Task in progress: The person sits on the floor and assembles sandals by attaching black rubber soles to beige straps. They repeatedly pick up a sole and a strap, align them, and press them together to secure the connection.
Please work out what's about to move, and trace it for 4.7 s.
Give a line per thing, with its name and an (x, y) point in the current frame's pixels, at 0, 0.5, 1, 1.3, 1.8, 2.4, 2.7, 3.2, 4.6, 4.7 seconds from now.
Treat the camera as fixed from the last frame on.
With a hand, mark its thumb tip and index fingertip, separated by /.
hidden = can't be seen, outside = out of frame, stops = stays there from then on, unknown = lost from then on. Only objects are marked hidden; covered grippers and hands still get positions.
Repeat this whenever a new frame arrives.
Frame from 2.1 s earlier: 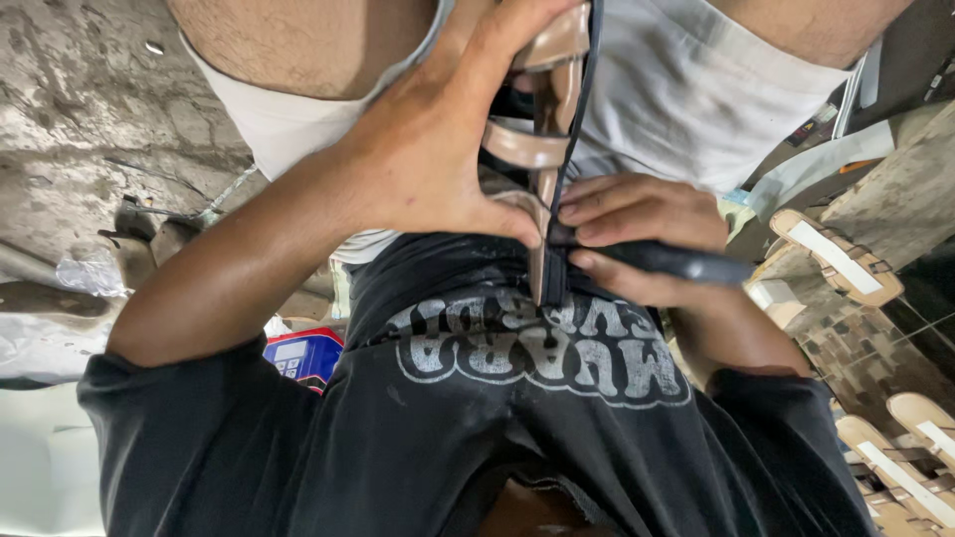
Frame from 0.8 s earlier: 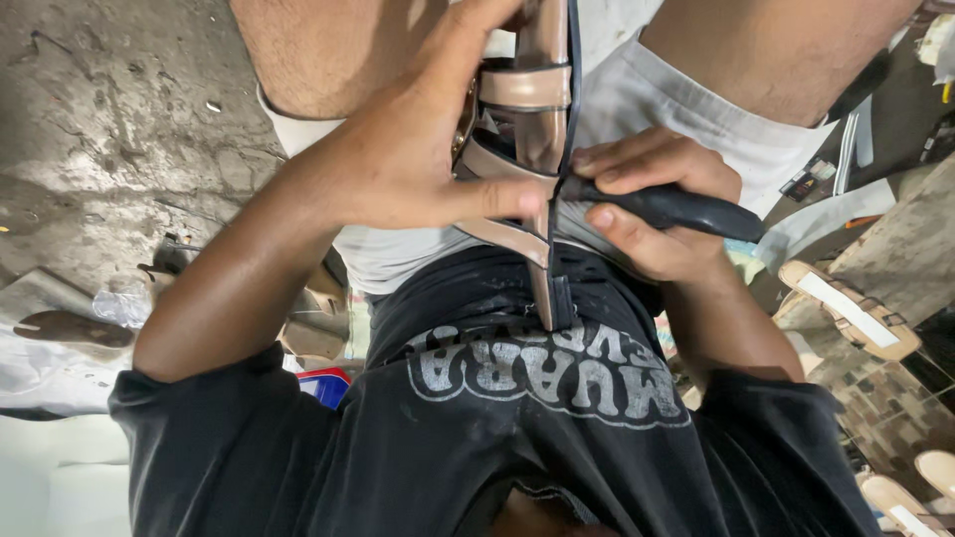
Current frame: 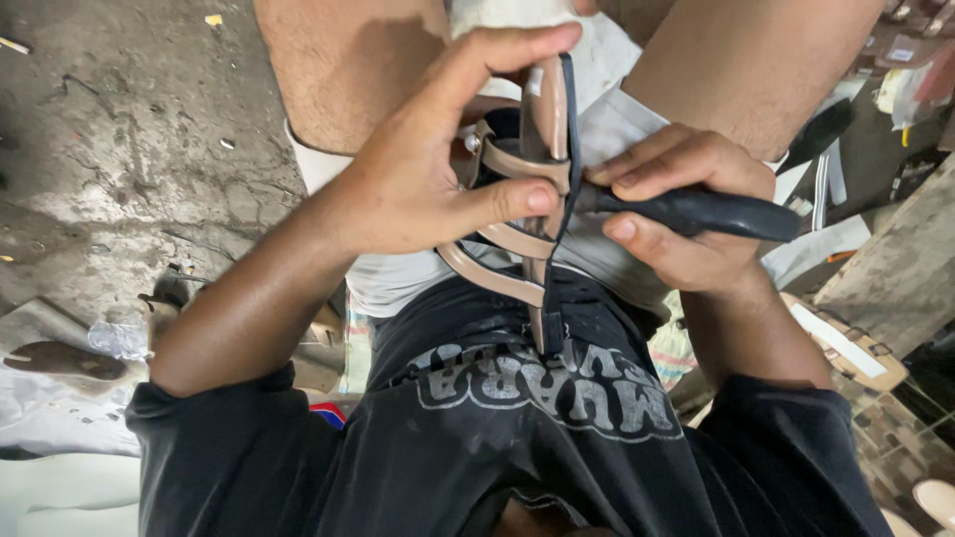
beige strappy sandal with black sole: (534, 201) (531, 200) (565, 156) (559, 166) (558, 172) (570, 208) (539, 243) (530, 244) (570, 198) (570, 195)
black claw hammer: (679, 209) (676, 228) (713, 187) (680, 218) (702, 232) (751, 289) (656, 288) (636, 287) (657, 302) (654, 300)
left hand: (546, 210)/(546, 51) (554, 217)/(548, 36) (577, 187)/(595, 37) (570, 220)/(588, 92) (572, 216)/(590, 123) (575, 284)/(616, 154) (549, 310)/(602, 203) (542, 317)/(588, 260) (567, 282)/(586, 115) (569, 282)/(592, 114)
right hand: (608, 223)/(626, 187) (592, 237)/(611, 203) (642, 202)/(660, 170) (608, 224)/(627, 196) (614, 228)/(635, 195) (648, 292)/(664, 262) (597, 297)/(605, 274) (590, 308)/(596, 283) (600, 299)/(612, 287) (598, 301)/(608, 288)

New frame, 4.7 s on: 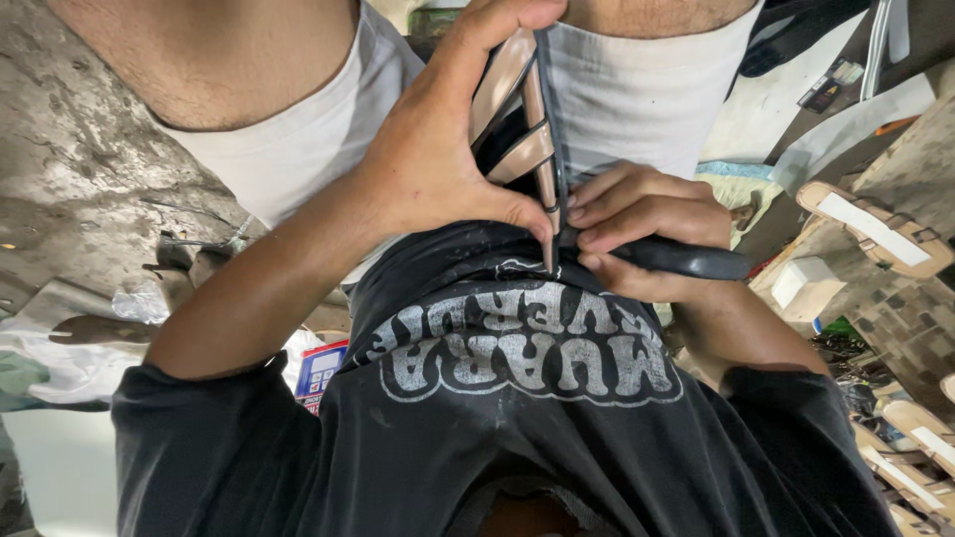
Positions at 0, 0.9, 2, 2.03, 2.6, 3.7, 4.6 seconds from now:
beige strappy sandal with black sole: (531, 137) (550, 150) (613, 159) (614, 152) (620, 157) (500, 64) outside
black claw hammer: (651, 254) (669, 240) (723, 238) (728, 235) (752, 207) (628, 196) hidden
left hand: (545, 242)/(543, 21) (540, 242)/(566, 122) (583, 236)/(619, 33) (579, 232)/(614, 28) (572, 203)/(625, 24) (484, 73)/outside (614, 151)/outside
right hand: (584, 259)/(594, 244) (595, 256)/(602, 234) (628, 277)/(632, 254) (633, 277)/(636, 252) (637, 251)/(647, 221) (627, 234)/(633, 173) (643, 273)/outside

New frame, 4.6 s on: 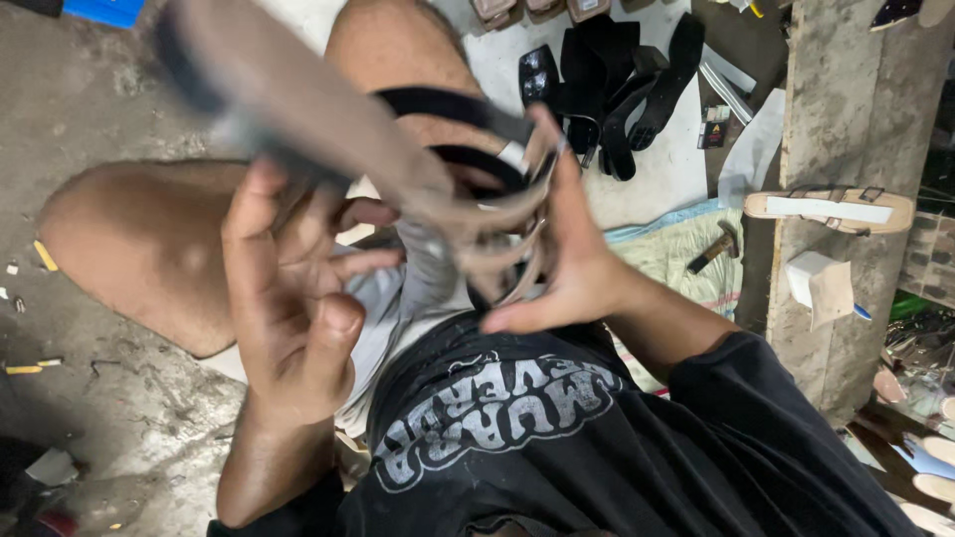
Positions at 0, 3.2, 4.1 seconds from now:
beige strappy sandal with black sole: (391, 164) outside outside
left hand: (337, 284)/(254, 169) outside outside
right hand: (495, 321)/(560, 123) (601, 91)/(594, 87) outside

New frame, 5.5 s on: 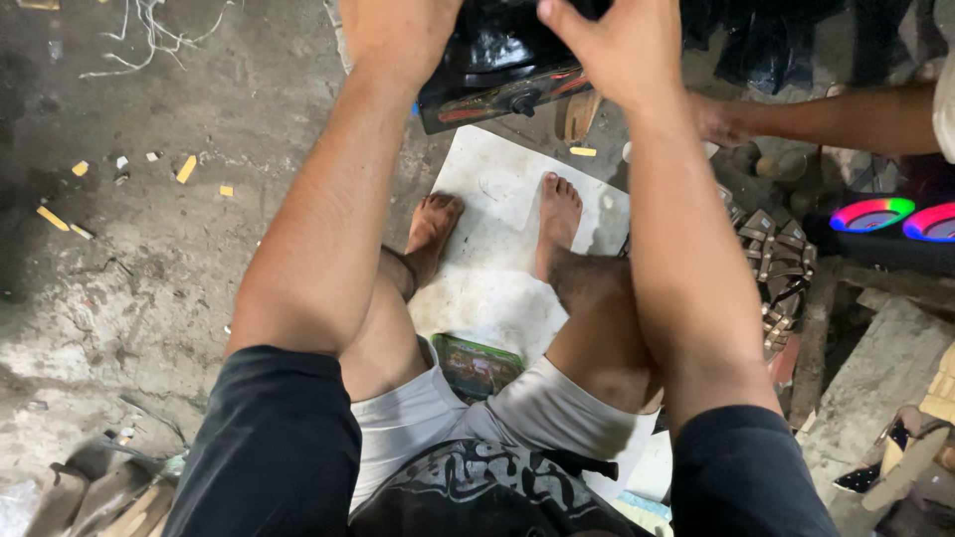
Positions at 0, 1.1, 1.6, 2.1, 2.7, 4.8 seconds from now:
black rubber sole: hidden hidden hidden (691, 277) (677, 370) (619, 402)

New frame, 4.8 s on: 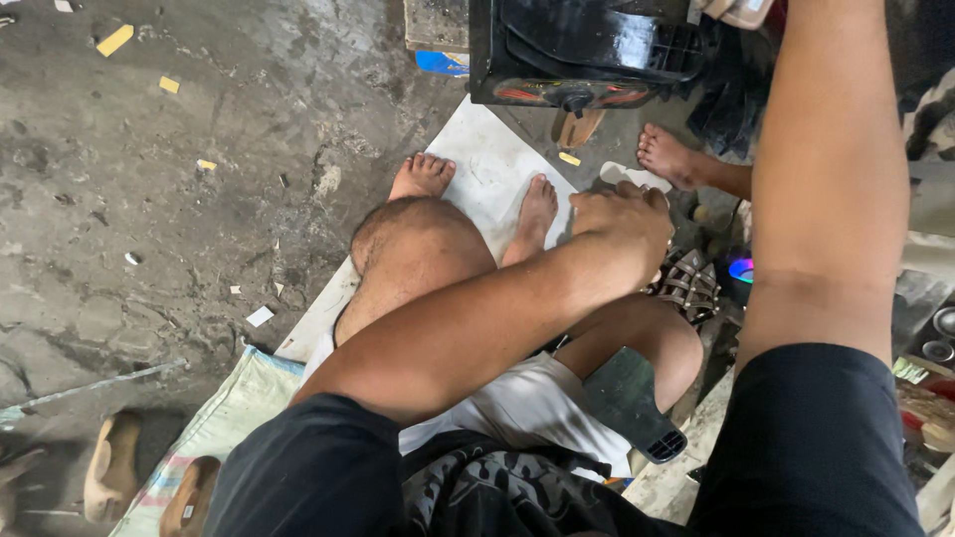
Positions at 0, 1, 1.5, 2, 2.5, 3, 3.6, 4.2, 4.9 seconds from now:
black rubber sole: (633, 403) (633, 403) (626, 333) (625, 413) (581, 406) (571, 405) (542, 396) (616, 362) (585, 360)
beige strappy sandal upper with white strip: (734, 9) (723, 275) (609, 386) (582, 370) (593, 403) (571, 356) (566, 328) (637, 330) (587, 327)
left hand: (639, 253)/(641, 195) (800, 224)/(780, 195) (618, 331)/(633, 281) (594, 343)/(600, 293) (597, 387)/(624, 331) (613, 415)/(621, 341) (593, 373)/(600, 329) (540, 381)/(539, 306) (574, 393)/(543, 358)
right hand: (644, 37)/(621, 22) (728, 349)/(690, 337) (692, 367)/(678, 369) (679, 443)/(673, 387) (604, 404)/(611, 368) (596, 402)/(604, 366) (577, 393)/(584, 364) (675, 372)/(687, 351) (635, 348)/(664, 329)

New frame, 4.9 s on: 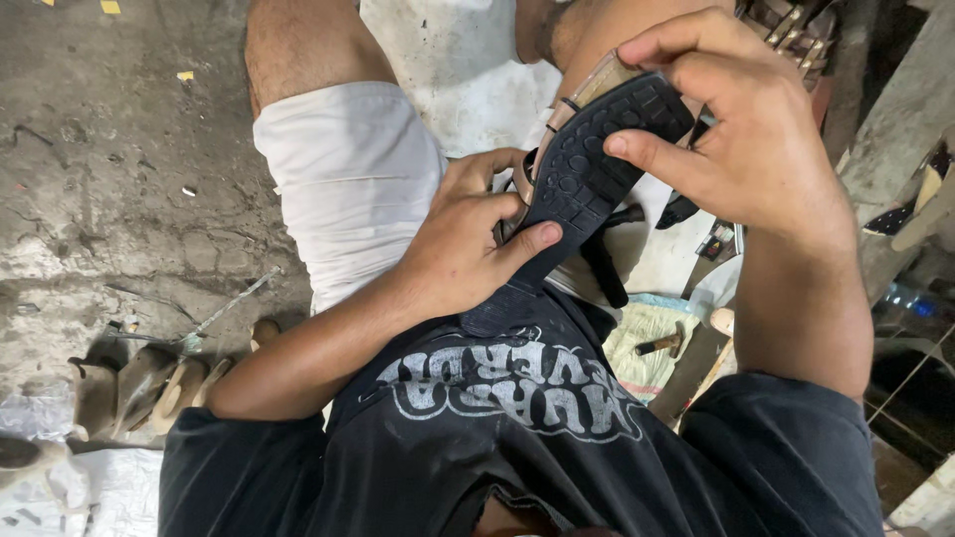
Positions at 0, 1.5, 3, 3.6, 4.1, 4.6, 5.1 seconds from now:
black rubber sole: (575, 186) (559, 192) (562, 123) (555, 133) (552, 120) (774, 219) (688, 207)
beige strappy sandal upper with white strip: (549, 142) (590, 129) (495, 120) (489, 126) (476, 100) (546, 191) (644, 320)
left hand: (557, 234)/(520, 203) (566, 163)/(572, 110) (639, 185)/(650, 140) (626, 181)/(620, 167) (623, 167)/(614, 149) (738, 260)/(758, 199) (614, 299)/(638, 235)
right hand: (618, 146)/(655, 99) (623, 171)/(650, 143) (620, 182)/(663, 143) (648, 200)/(661, 161) (676, 200)/(676, 158) (849, 345)/(893, 271) (671, 361)/(696, 272)

